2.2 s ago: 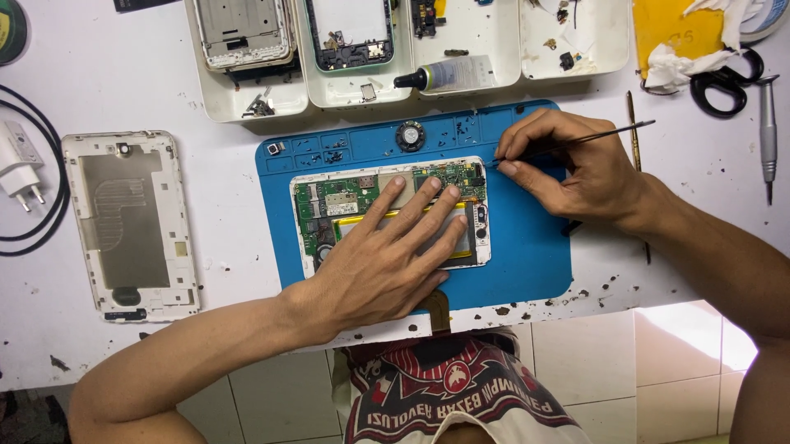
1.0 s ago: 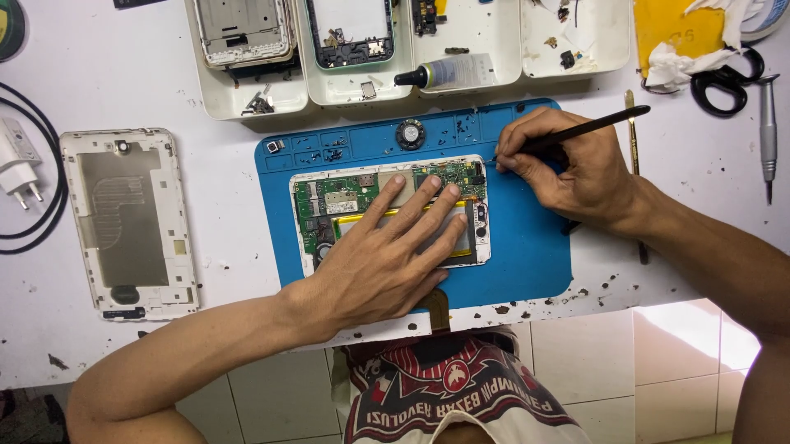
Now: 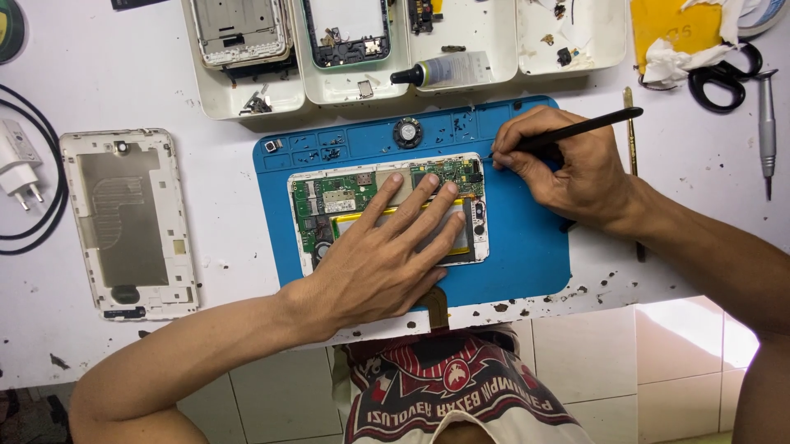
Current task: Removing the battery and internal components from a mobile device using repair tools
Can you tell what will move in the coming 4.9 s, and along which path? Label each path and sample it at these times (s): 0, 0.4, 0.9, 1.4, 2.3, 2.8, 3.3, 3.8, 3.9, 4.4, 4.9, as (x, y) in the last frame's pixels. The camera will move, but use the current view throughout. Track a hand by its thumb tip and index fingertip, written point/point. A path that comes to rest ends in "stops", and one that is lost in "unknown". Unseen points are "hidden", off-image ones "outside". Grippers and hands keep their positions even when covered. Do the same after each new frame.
black tweezers: (568, 131) (567, 131) (567, 130) (571, 120) (587, 101) (595, 111) (595, 144) (599, 119) (595, 117) (583, 110) (570, 116)
left hand: (449, 274)/(461, 218) (449, 275)/(461, 218) (449, 275)/(461, 218) (449, 276)/(463, 217) (449, 277)/(463, 217) (463, 230)/(465, 199) (495, 193)/(496, 179) (451, 215)/(436, 212) (428, 221)/(411, 218) (383, 242)/(397, 216) (439, 296)/(462, 236)
right hand: (501, 155)/(503, 145) (499, 154)/(503, 144) (499, 153)/(504, 141) (501, 148)/(506, 135) (512, 146)/(526, 125) (525, 156)/(532, 137) (529, 173)/(532, 160) (532, 147)/(529, 143) (531, 147)/(527, 141) (518, 145)/(518, 131) (508, 145)/(510, 131)

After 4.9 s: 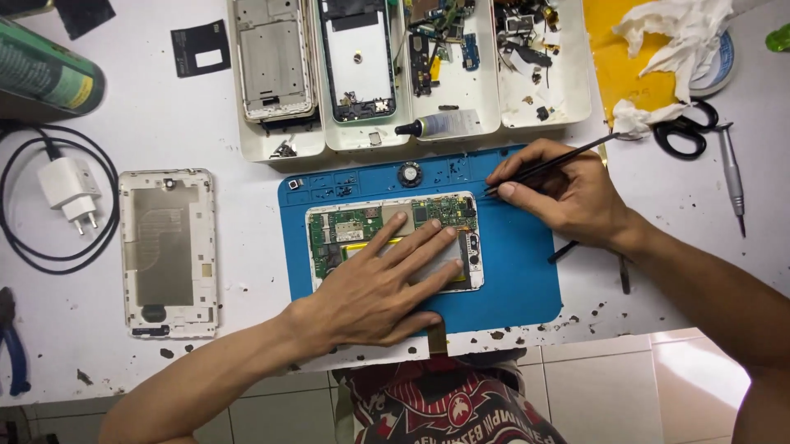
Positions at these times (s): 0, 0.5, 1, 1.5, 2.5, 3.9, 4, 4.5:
black tweezers: (551, 163) (550, 172) (548, 169) (546, 163) (546, 173) (536, 227) (536, 227) (556, 192)
right hand: (500, 187)/(501, 175) (502, 197)/(498, 184) (497, 192)/(497, 173) (496, 188)/(501, 174) (492, 195)/(497, 181) (495, 218)/(493, 214) (497, 218)/(495, 214) (498, 205)/(506, 194)

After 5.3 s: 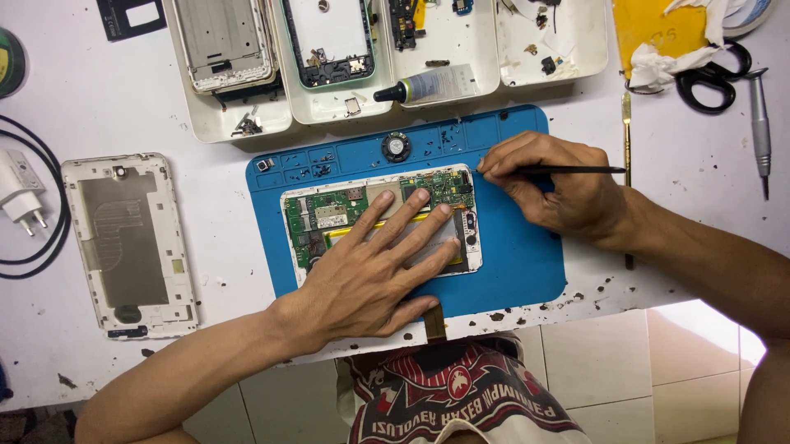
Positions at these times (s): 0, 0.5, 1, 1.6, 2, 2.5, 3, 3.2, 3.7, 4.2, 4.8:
black tweezers: (549, 169) (549, 172) (553, 163) (560, 113) (564, 112) (574, 111) (568, 114) (563, 123) (555, 133) stops
left hand: (439, 306)/(455, 245) (439, 307)/(456, 245) (440, 306)/(456, 244) (428, 289)/(436, 231) (430, 268)/(432, 187) (427, 273)/(439, 180) (431, 270)/(439, 179) (432, 271)/(439, 183) (434, 269)/(444, 184) (434, 269)/(444, 184) (433, 269)/(442, 192)
right hand: (493, 179)/(496, 168) (492, 178)/(493, 169) (491, 179)/(498, 168) (502, 149)/(504, 126) (505, 152)/(504, 129) (521, 148)/(521, 123) (518, 148)/(518, 124) (504, 162)/(507, 139) (499, 165)/(500, 146) (493, 173)/(495, 155) (493, 163)/(498, 146)

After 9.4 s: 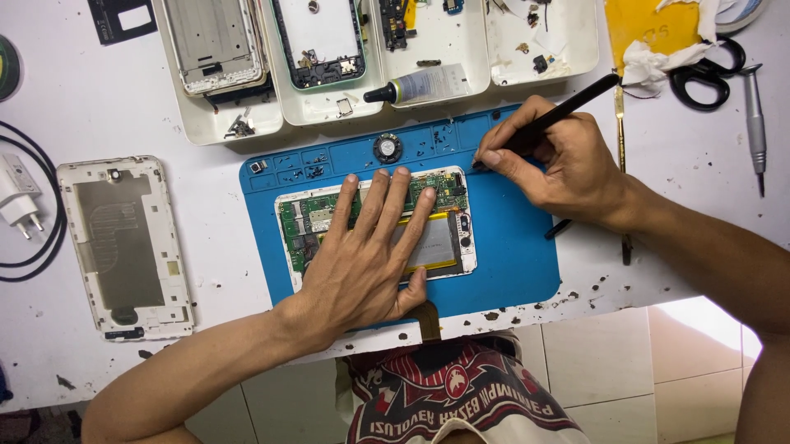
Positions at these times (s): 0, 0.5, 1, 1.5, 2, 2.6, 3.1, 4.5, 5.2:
black tweezers: (547, 121) (545, 121) (544, 118) (543, 121) (541, 121) (537, 123) (539, 125) (578, 133) (674, 118)
left hand: (426, 271)/(433, 193) (426, 272)/(433, 193) (426, 271)/(433, 193) (427, 270)/(434, 192) (427, 270)/(432, 192) (427, 271)/(432, 193) (427, 272)/(432, 193) (420, 268)/(425, 189) (428, 230)/(413, 225)
right hand: (486, 157)/(492, 143) (485, 156)/(491, 142) (487, 154)/(492, 140) (484, 155)/(490, 141) (483, 153)/(489, 139) (481, 159)/(489, 142) (482, 156)/(490, 142) (521, 170)/(524, 149) (592, 133)/(602, 118)

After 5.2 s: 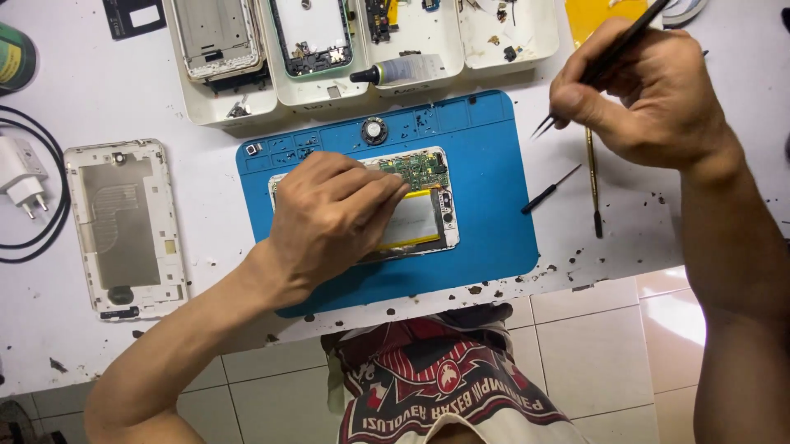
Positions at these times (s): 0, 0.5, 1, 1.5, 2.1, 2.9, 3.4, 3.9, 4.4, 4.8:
black tweezers: (605, 62) (546, 119) (506, 141) (512, 132) stops
gold metal pry tool: (591, 160) (591, 160) (591, 160) (591, 160) (587, 155) (577, 149) (532, 176) (516, 216) (497, 241) (495, 241)
opened white tablet with circuit board and battery: (364, 208) (364, 209) (363, 208) (357, 209) (352, 210) stops
left hand: (409, 193)/(396, 188) (402, 250)/(408, 190) (407, 264)/(416, 193) (401, 262)/(401, 195) (395, 262)/(395, 196) (396, 263)/(395, 195) (399, 263)/(395, 196) (426, 247)/(429, 173) (427, 244)/(431, 165) (428, 243)/(430, 165)
right hand: (551, 99)/(560, 87) (542, 155)/(551, 128) (533, 170)/(521, 132) (544, 156)/(543, 113) (570, 123)/(605, 123) (583, 108)/(572, 126) (505, 179)/(503, 175) (466, 209)/(448, 187) (449, 225)/(441, 194) (446, 222)/(433, 187)

